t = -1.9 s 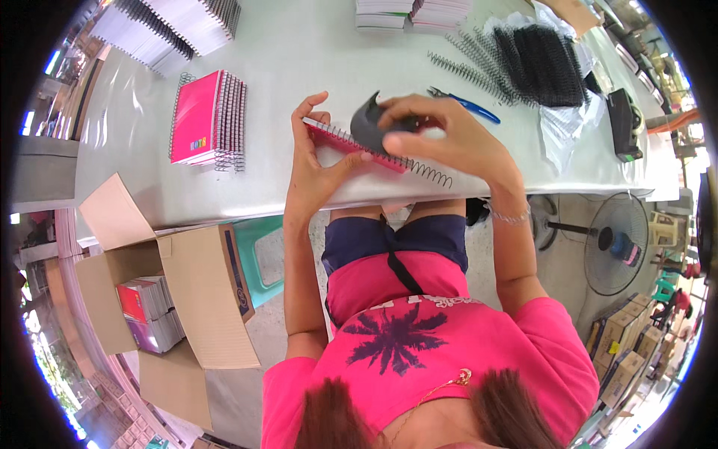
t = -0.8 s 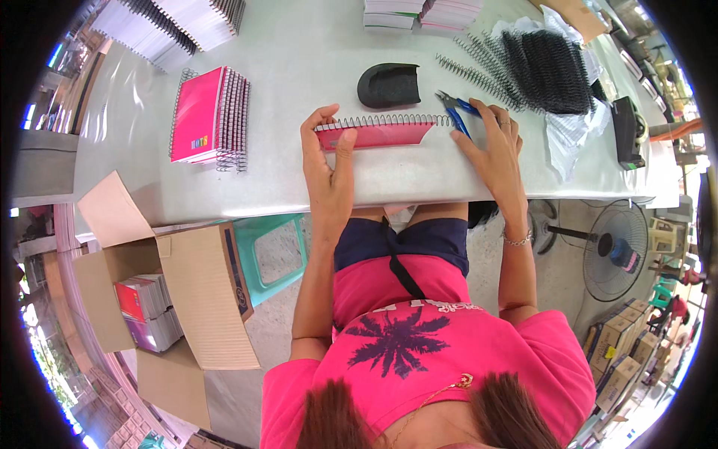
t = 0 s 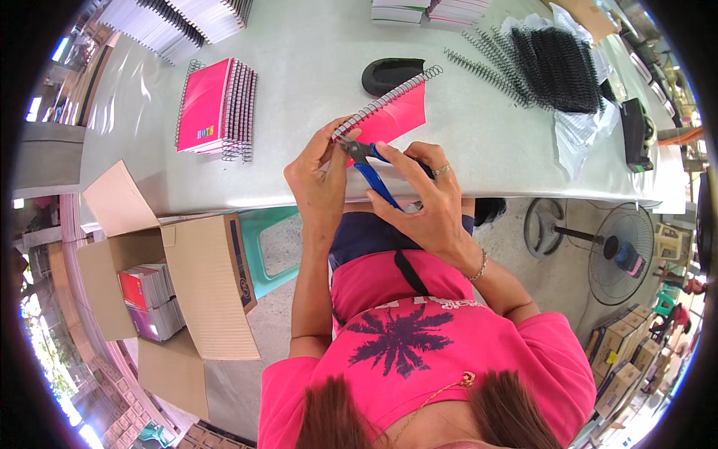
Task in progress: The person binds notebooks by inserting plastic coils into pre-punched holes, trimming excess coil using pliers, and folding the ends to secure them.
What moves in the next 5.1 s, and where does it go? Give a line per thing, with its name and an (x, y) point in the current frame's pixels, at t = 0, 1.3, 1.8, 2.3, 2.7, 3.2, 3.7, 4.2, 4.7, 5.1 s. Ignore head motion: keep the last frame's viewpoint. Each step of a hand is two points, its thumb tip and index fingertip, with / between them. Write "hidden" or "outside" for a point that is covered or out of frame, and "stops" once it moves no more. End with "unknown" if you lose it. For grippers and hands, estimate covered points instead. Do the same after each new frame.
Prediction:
pink spiral notebook: (387, 119) (349, 112) (178, 102) (206, 112) (209, 115) (202, 104) stops
pink notebook: hidden hidden hidden outside outside outside (364, 124) (343, 150) (354, 145) (347, 143)
blue-handled pliers: (376, 166) (408, 144) (459, 104) (469, 104) stops
left hand: (343, 141)/(345, 117) (297, 129)/(284, 109) (133, 76)/(153, 57) (221, 56)/(241, 57) (228, 58)/(246, 55) (366, 16)/outside (334, 124)/(337, 107) (329, 168)/(352, 141) (405, 152)/(364, 136) (398, 146)/(362, 133)
right hand: (377, 193)/(383, 144) (416, 164)/(412, 132) (457, 121)/(461, 94) (492, 86)/(493, 69) outside (536, 1)/outside (601, 75)/(606, 71) (583, 70)/(586, 67) (593, 77)/(594, 73) (590, 74)/(589, 70)

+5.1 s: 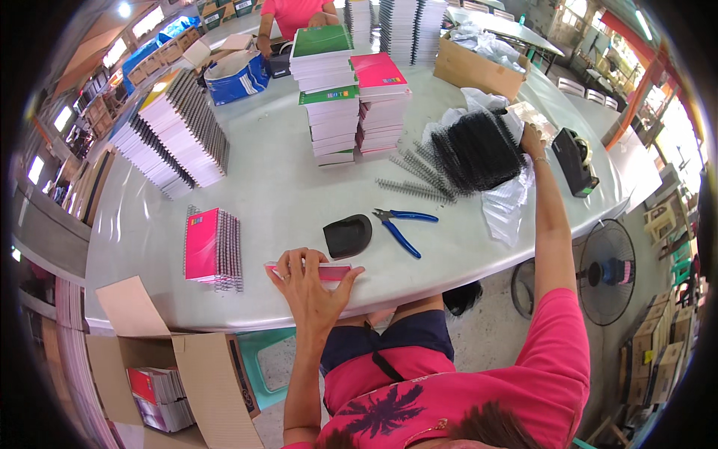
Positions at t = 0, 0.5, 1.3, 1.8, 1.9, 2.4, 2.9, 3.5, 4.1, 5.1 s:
black rubber pad: (348, 236) (348, 236) (348, 236) (348, 236) (348, 236) (348, 236) (348, 236) (348, 236) (346, 234) (360, 266)
blue-handled pliers: (399, 224) (399, 224) (399, 224) (399, 224) (399, 224) (399, 224) (399, 224) (392, 223) (384, 226) (384, 226)
black spiral coil: hidden hidden (387, 246) (388, 250) (389, 254) (391, 250) (385, 244) (381, 257) (383, 287) (359, 283)
left hand: (352, 268)/(322, 263) (356, 266)/(326, 261) (355, 263)/(332, 256) (355, 263)/(333, 255) (355, 262)/(333, 254) (346, 262)/(328, 252) (334, 263)/(318, 248) (326, 267)/(297, 260) (334, 283)/(296, 263) (342, 282)/(302, 259)
right hand: (522, 132)/(521, 128) (537, 116)/(539, 105) (382, 252)/(373, 238) (374, 264)/(370, 248) (373, 265)/(368, 251) (368, 257)/(365, 249) (355, 255)/(355, 247) (403, 231)/(401, 220) (341, 258)/(332, 227) (369, 281)/(347, 255)

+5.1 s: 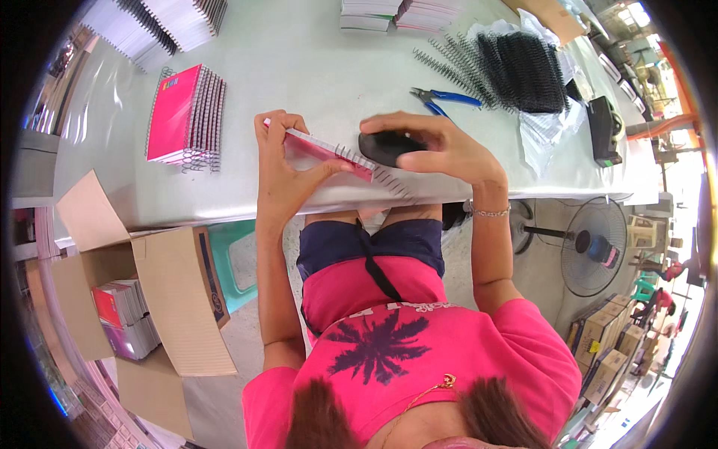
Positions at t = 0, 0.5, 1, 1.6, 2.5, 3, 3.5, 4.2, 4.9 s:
pink notebook: (321, 150) (327, 147) (330, 149) (333, 150) (337, 146) (344, 136) (353, 128) (362, 127) (359, 131)
black rubber pad: (392, 147) (400, 147) (383, 133) (385, 133) (371, 130) (380, 94) (393, 100) stops
blue-handled pliers: (438, 100) (438, 100) (438, 100) (438, 100) (438, 100) (438, 100) (453, 105) (338, 164) (348, 187)
black spiral coil: (376, 171) (389, 171) (379, 162) (384, 163) (366, 154) (363, 125) (365, 109) (367, 115) (360, 110)
left hand: (349, 166)/(304, 130) (354, 164)/(312, 127) (348, 164)/(307, 118) (352, 163)/(300, 102) (354, 163)/(308, 99) (347, 137)/(306, 105) (324, 121)/(321, 116) (313, 142)/(319, 122) (312, 148)/(314, 126)
right hand: (399, 169)/(367, 132) (400, 169)/(374, 129) (379, 149)/(366, 112) (387, 144)/(373, 116) (380, 126)/(357, 117) (375, 110)/(386, 71) (445, 115)/(469, 96) (337, 187)/(349, 145) (347, 192)/(342, 178)

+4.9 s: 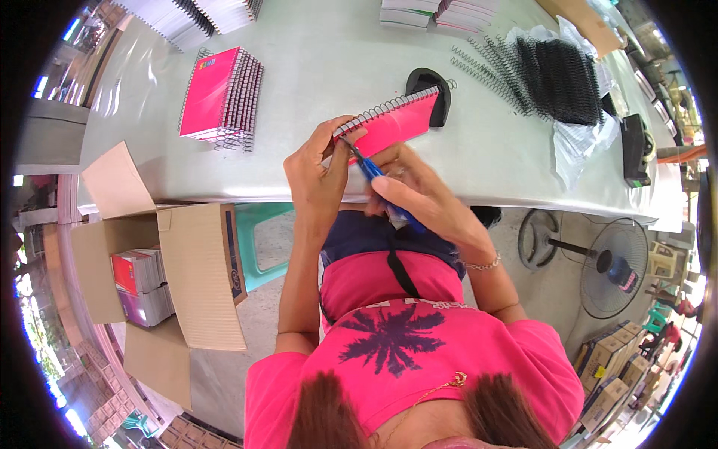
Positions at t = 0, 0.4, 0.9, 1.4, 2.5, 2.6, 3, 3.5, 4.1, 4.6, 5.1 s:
pink notebook: (390, 126) (201, 72) (209, 91) stops
pink notebook: hidden hidden hidden outside outside (517, 5) (384, 108) (349, 139) (353, 134) (358, 132) (352, 135)
blue-handled pliers: (376, 180) (493, 114) (497, 121) stops
black spiral coil: (393, 106) (168, 64) (188, 86) (187, 86) hidden hidden hidden hidden hidden hidden hidden
left hand: (343, 139)/(347, 118) (166, 87)/(161, 88) (182, 111)/(181, 119) (175, 138)/(165, 142) (367, 80)/(350, 61) (404, 65)/(382, 35) (352, 113)/(353, 99) (383, 160)/(362, 131) (400, 146)/(368, 128) (402, 142)/(375, 126) (395, 141)/(371, 126)
right hand: (375, 185)/(371, 171) (482, 123)/(494, 106) (507, 68)/(510, 57) outside (547, 6)/(545, 8) (521, 36)/(519, 38) (583, 68)/(587, 63) (584, 88)/(584, 81) (590, 91)/(590, 86) (622, 83)/(626, 78) (563, 70)/(550, 57)

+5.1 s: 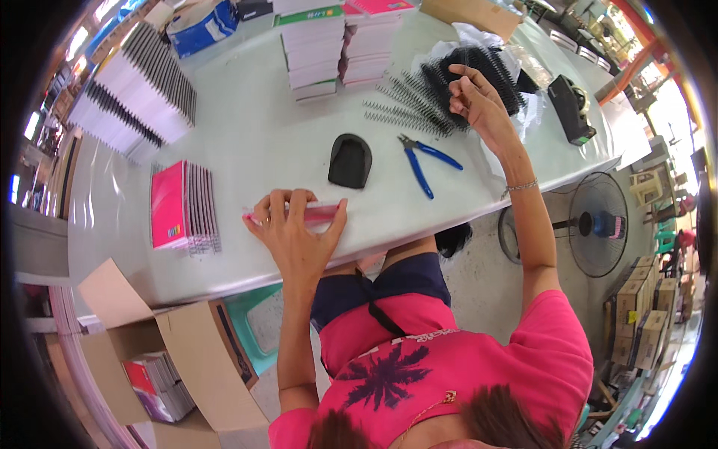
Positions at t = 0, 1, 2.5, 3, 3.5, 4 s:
right hand: (464, 78)/(449, 71) (351, 203)/(346, 190) (358, 195)/(344, 184) (365, 197)/(346, 186) (362, 200)/(345, 183) (348, 201)/(339, 186)

